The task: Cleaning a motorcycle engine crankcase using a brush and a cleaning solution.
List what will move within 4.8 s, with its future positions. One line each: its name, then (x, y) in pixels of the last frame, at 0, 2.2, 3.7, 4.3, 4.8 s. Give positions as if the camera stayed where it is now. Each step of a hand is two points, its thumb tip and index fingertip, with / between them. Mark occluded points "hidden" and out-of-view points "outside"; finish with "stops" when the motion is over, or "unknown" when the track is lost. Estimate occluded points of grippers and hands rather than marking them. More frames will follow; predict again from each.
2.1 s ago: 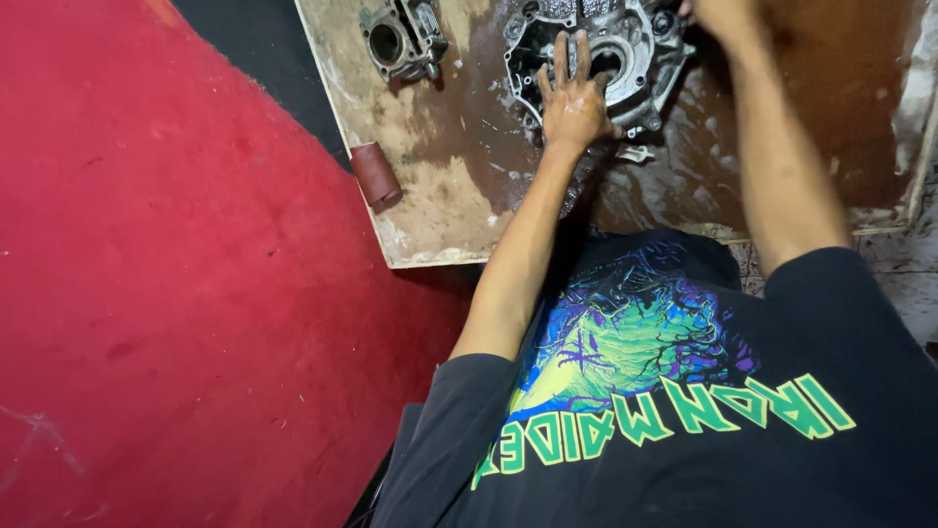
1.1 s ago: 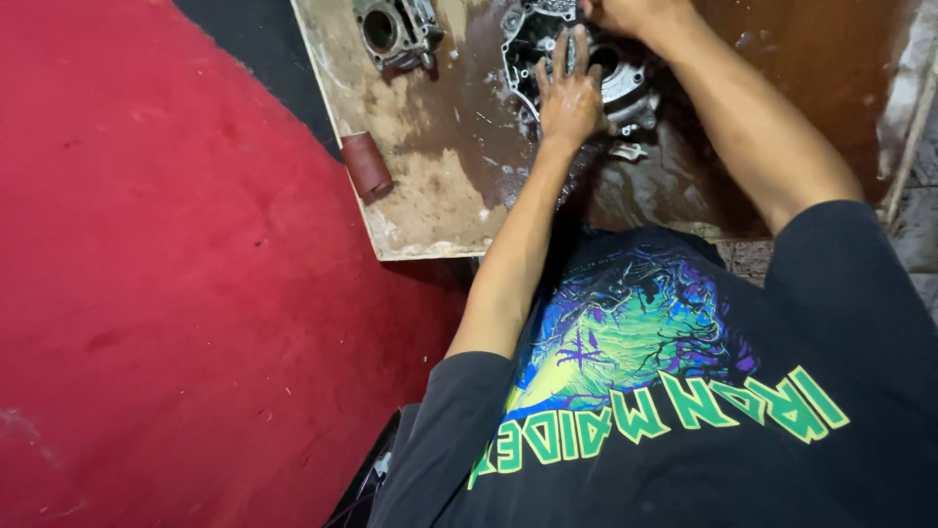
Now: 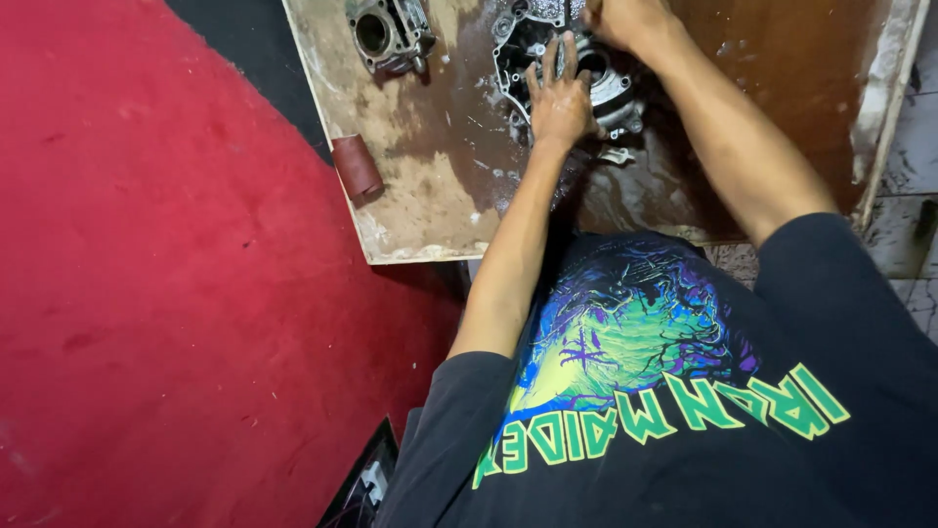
left hand: (599, 133)/(584, 86) (620, 78)/(579, 79) (619, 95)/(582, 89) stops

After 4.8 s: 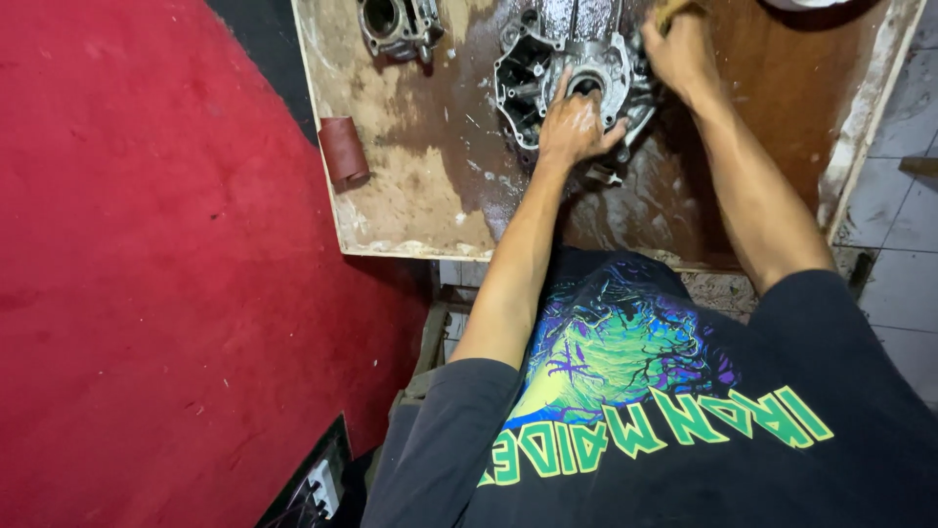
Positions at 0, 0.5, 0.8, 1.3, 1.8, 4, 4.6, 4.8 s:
yellow brush with red tip: (667, 13) (663, 16) (661, 17) (654, 29) (704, 79) hidden (726, 92) (669, 126)
left hand: (630, 115)/(591, 92) (629, 113)/(592, 94) (626, 115)/(590, 98) (623, 115)/(588, 98) (625, 117)/(587, 104) (622, 118)/(584, 103) (624, 112)/(586, 107) (619, 98)/(587, 104)

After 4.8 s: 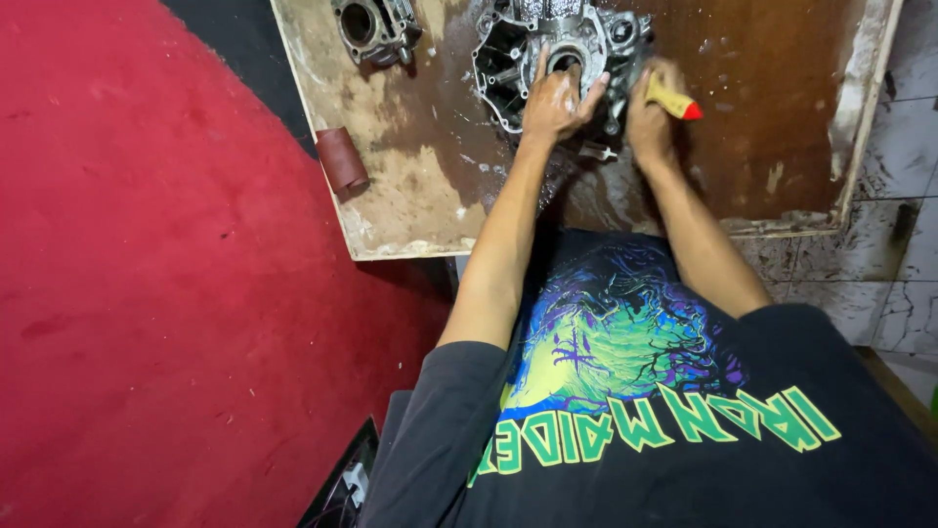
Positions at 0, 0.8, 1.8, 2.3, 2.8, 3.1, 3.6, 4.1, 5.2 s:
silver engine crankcase: (560, 70) (553, 77) (552, 92) (555, 91) (559, 92) (553, 93) (553, 90) (547, 85) (548, 81)
yellow brush with red tip: (664, 97) (694, 107) (676, 127) (684, 130) (675, 124) (710, 102) (701, 84) (603, 134) (579, 137)
left hand: (607, 75)/(577, 85) (606, 86)/(567, 93) (520, 96)/(533, 92) (525, 94)/(550, 87) (520, 99)/(536, 83) (517, 103)/(533, 88) (515, 103)/(526, 88) (515, 104)/(538, 85) (506, 104)/(532, 84)
right hand: (642, 75)/(642, 70) (661, 113)/(660, 113) (633, 114)/(636, 98) (648, 113)/(652, 101) (651, 105)/(650, 100) (656, 94)/(655, 91) (650, 74)/(647, 74) (566, 130)/(565, 114) (547, 136)/(553, 129)

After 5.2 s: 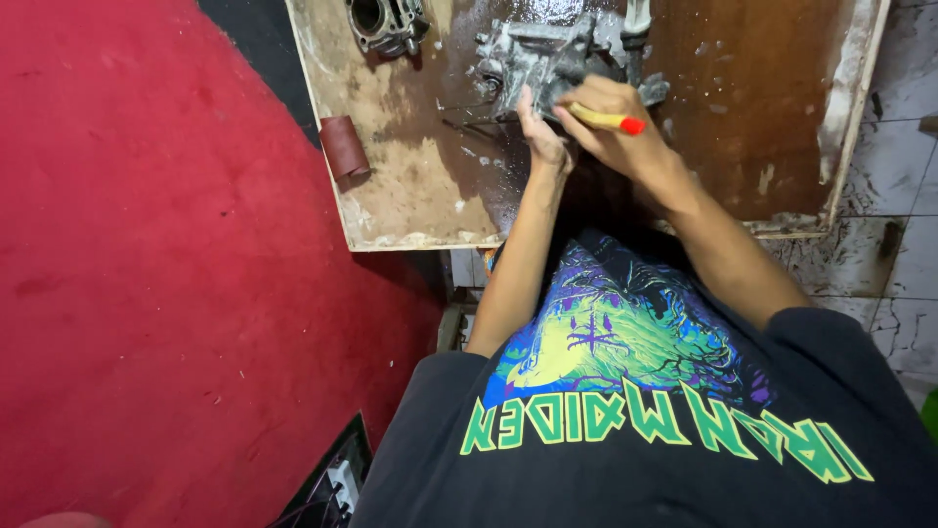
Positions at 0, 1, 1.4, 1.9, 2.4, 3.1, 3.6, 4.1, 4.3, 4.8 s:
silver engine crankcase: (563, 70) (567, 73) (568, 83) (566, 89) (568, 91) (561, 82) (561, 77) (566, 66) stops
yellow brush with red tip: (594, 116) (580, 79) (689, 82) (720, 136) (679, 120) (707, 80) (685, 37) (733, 23) (675, 7) outside
right hand: (562, 113)/(568, 107) (552, 83)/(559, 86) (649, 88)/(654, 93) (689, 126)/(689, 129) (640, 113)/(635, 119) (672, 66)/(667, 70) (629, 26)/(625, 29) (678, 0)/(671, 15) outside/(643, 6) outside

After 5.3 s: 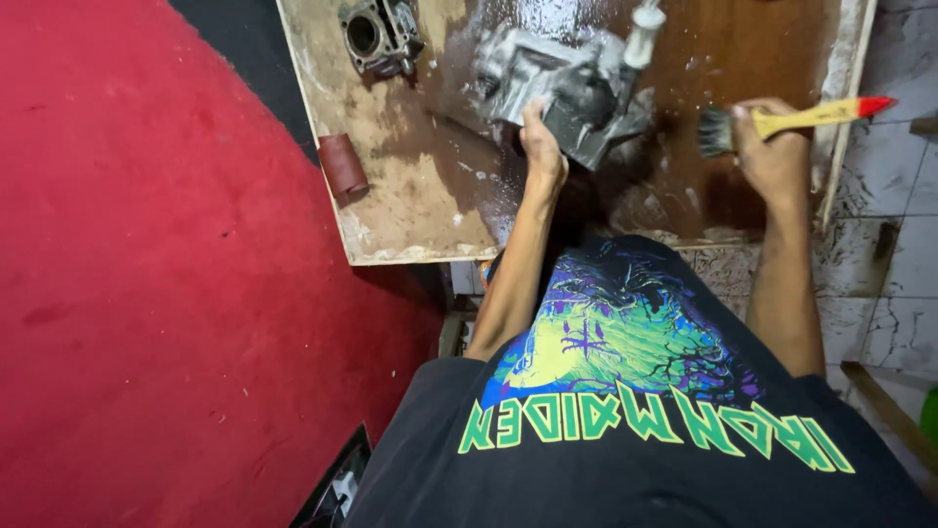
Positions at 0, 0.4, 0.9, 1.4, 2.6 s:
silver engine crankcase: (564, 91) (554, 96) (579, 118) (575, 116) (578, 108)
yellow brush with red tip: (791, 120) (831, 155) (783, 154) (633, 94) (597, 82)
left hand: (535, 101)/(557, 103) (598, 110)/(553, 92) (627, 141)/(587, 117) (601, 162)/(587, 129) (584, 152)/(588, 133)
right hand: (739, 110)/(738, 113) (791, 135)/(787, 137) (734, 139)/(734, 143) (618, 91)/(620, 79) (597, 97)/(596, 93)

